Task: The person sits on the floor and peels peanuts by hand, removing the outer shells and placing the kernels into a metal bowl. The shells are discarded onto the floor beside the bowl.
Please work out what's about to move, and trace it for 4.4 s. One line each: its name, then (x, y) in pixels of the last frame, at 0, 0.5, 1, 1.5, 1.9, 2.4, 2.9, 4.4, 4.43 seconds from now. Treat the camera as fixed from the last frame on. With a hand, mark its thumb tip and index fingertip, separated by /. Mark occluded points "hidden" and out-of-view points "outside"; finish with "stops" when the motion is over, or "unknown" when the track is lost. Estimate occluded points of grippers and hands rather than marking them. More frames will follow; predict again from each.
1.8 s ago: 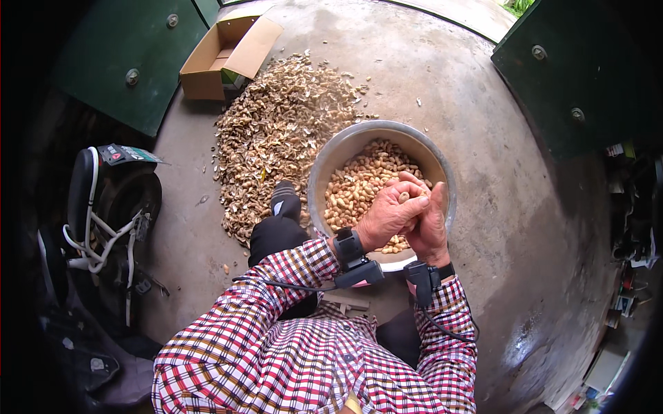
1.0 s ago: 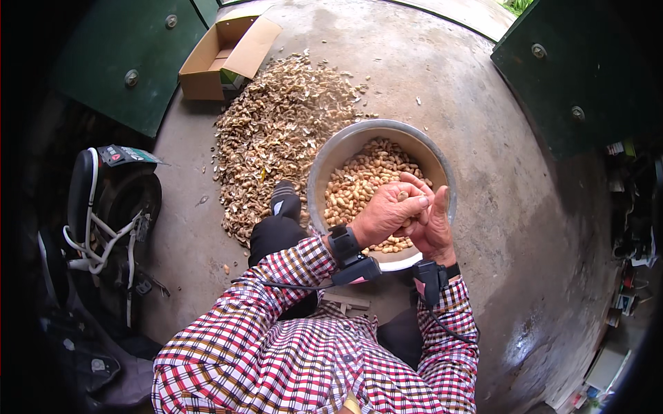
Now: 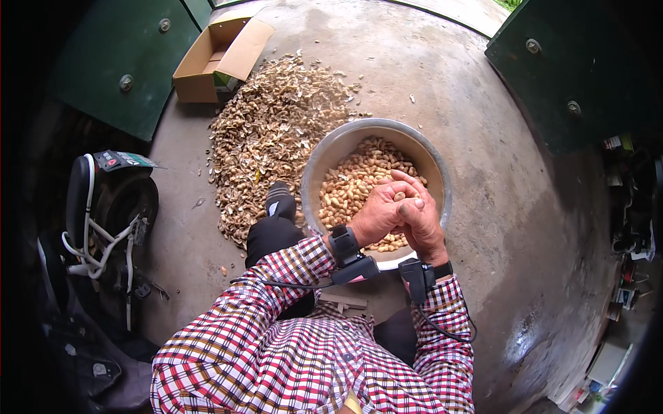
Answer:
peanut in shell: hidden hidden hidden hidden (412, 190) (406, 191) (399, 194) stops
peanut in shell: (399, 197) (396, 193) (393, 190) (391, 187) (386, 187) (382, 189) hidden (378, 207) (376, 206)
left hand: (419, 202)/(419, 204) (423, 200)/(422, 199) (422, 196)/(423, 202) (411, 185)/(404, 191) (409, 191)/(406, 188) (405, 195)/(402, 193) (398, 198)/(396, 199) (395, 192)/(401, 188) (393, 191)/(399, 187)
right hand: (404, 208)/(397, 173) (403, 199)/(394, 180) (406, 193)/(398, 179) (431, 179)/(410, 185) (420, 178)/(412, 190) (414, 181)/(407, 197) (404, 183)/(405, 196) (419, 181)/(411, 191) (419, 180)/(412, 190)

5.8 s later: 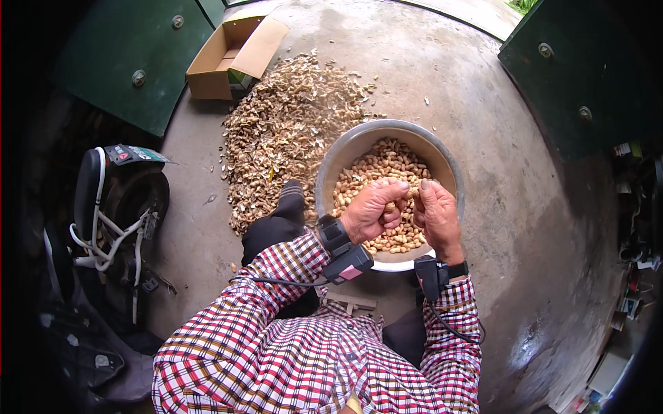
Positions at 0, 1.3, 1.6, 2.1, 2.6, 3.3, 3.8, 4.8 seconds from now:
peanut in shell: (413, 191) (412, 193) (413, 202) (410, 203) (412, 211) (418, 213) (417, 197) (414, 213)
peanut in shell: (390, 207) (385, 208) (384, 213) (383, 211) (387, 195) (395, 198) (389, 187) (395, 205)
left hand: (403, 182)/(403, 190) (402, 187)/(401, 196) (402, 192)/(401, 199) (404, 196)/(403, 199) (408, 204)/(407, 206) (415, 207)/(412, 209) (411, 194)/(410, 194) (411, 216)/(412, 216)
right hand: (424, 182)/(422, 198) (423, 185)/(407, 196) (426, 192)/(420, 210) (420, 202)/(416, 207) (418, 212)/(414, 206) (424, 201)/(426, 203) (438, 194)/(427, 203) (420, 208)/(420, 212)

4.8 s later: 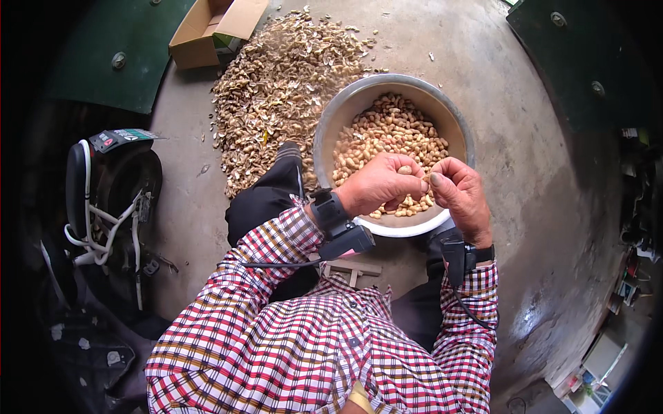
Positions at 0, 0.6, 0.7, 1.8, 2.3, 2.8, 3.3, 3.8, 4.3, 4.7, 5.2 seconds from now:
peanut in shell: (428, 181) (429, 178) (429, 177) (429, 171) (446, 159) (422, 165) hidden hidden hidden hidden hidden
peanut in shell: (405, 171) (407, 171) (407, 171) (402, 187) (401, 176) (400, 165) (395, 174) (404, 172) (425, 156) stops
peanut in shell: hidden hidden hidden hidden hidden hidden hidden hidden (395, 183) (396, 171) (397, 155)
left hand: (424, 184)/(425, 184) (429, 185)/(427, 188) (429, 185)/(427, 188) (420, 162)/(418, 181) (418, 160)/(414, 170) (427, 170)/(425, 176) (403, 136)/(415, 161) (403, 132)/(413, 160) (408, 142)/(420, 153) (417, 153)/(423, 149) (423, 157)/(421, 161)
right hand: (435, 175)/(434, 179) (434, 166)/(432, 180) (434, 167)/(432, 181) (441, 156)/(438, 173) (468, 150)/(454, 152) (430, 155)/(427, 158) (459, 150)/(447, 158) (409, 174)/(405, 156) (431, 158)/(424, 159) (433, 151)/(429, 150) (433, 152)/(428, 156)

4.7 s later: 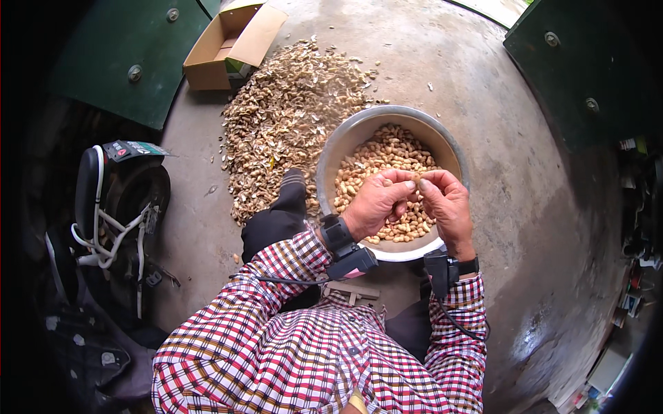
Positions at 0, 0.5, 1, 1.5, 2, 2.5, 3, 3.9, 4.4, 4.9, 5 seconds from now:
peanut in shell: (391, 199) (392, 185) (394, 186) (392, 182) (389, 178) (387, 174) hidden hidden hidden hidden hidden
left hand: (411, 182)/(416, 179) (416, 185)/(414, 190) (418, 189)/(416, 192) (416, 192)/(417, 195) (410, 197)/(410, 202) (413, 181)/(407, 182) (413, 189)/(408, 191) (401, 178)/(403, 190) (406, 179)/(403, 184) (413, 189)/(408, 191) (407, 180)/(409, 188)
right hand: (425, 180)/(422, 180) (425, 181)/(421, 184) (424, 185)/(414, 186) (410, 201)/(400, 191) (407, 201)/(395, 202) (430, 174)/(416, 189) (419, 178)/(412, 184) (430, 174)/(422, 184) (427, 174)/(423, 185) (420, 178)/(417, 185) (432, 173)/(426, 181)

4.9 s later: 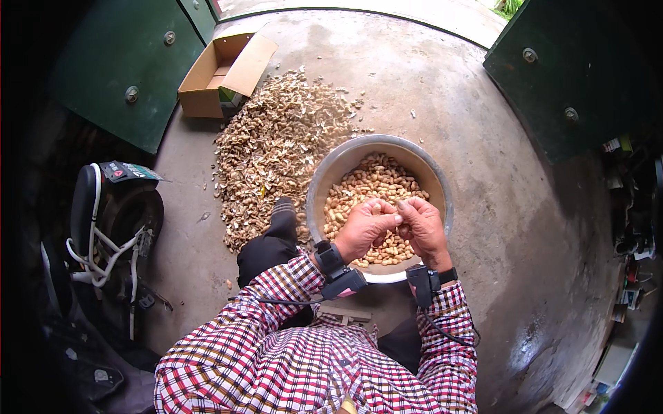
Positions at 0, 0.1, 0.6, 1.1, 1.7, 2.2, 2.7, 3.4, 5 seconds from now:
peanut in shell: hidden hidden (382, 211) (401, 210) (400, 213) (400, 211) (395, 217) (395, 215) hidden
left hand: (398, 213)/(394, 215) (393, 205)/(395, 213) (375, 188)/(395, 212) (393, 206)/(398, 215) (398, 217)/(398, 216) (397, 218)/(399, 217) (393, 217)/(396, 219) (390, 213)/(393, 217) (374, 193)/(390, 211)
right hand: (405, 203)/(402, 210) (415, 198)/(410, 205) (393, 210)/(390, 210) (404, 209)/(402, 204) (405, 205)/(400, 210) (405, 206)/(400, 211) (397, 208)/(396, 215) (401, 203)/(396, 212) (404, 204)/(403, 205)

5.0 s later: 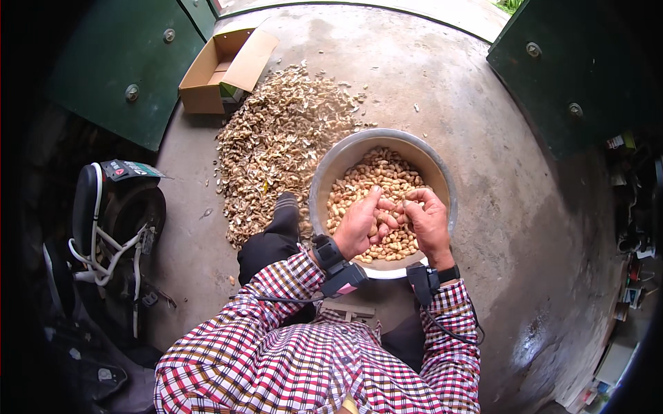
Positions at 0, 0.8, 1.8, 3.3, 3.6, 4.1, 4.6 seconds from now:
peanut in shell: (373, 229) (396, 210) (399, 206) (390, 221) (390, 223) (386, 224) (398, 215)
left hand: (375, 188)/(392, 207) (392, 204)/(395, 209) (392, 207)/(395, 203) (393, 220)/(391, 216) (392, 223)/(389, 219) (387, 226)/(386, 223) (391, 214)/(389, 209)
right hand: (406, 199)/(405, 200) (402, 210)/(397, 213) (406, 205)/(402, 208) (395, 224)/(394, 222) (394, 227)/(394, 224) (390, 228)/(392, 228) (405, 215)/(399, 214)

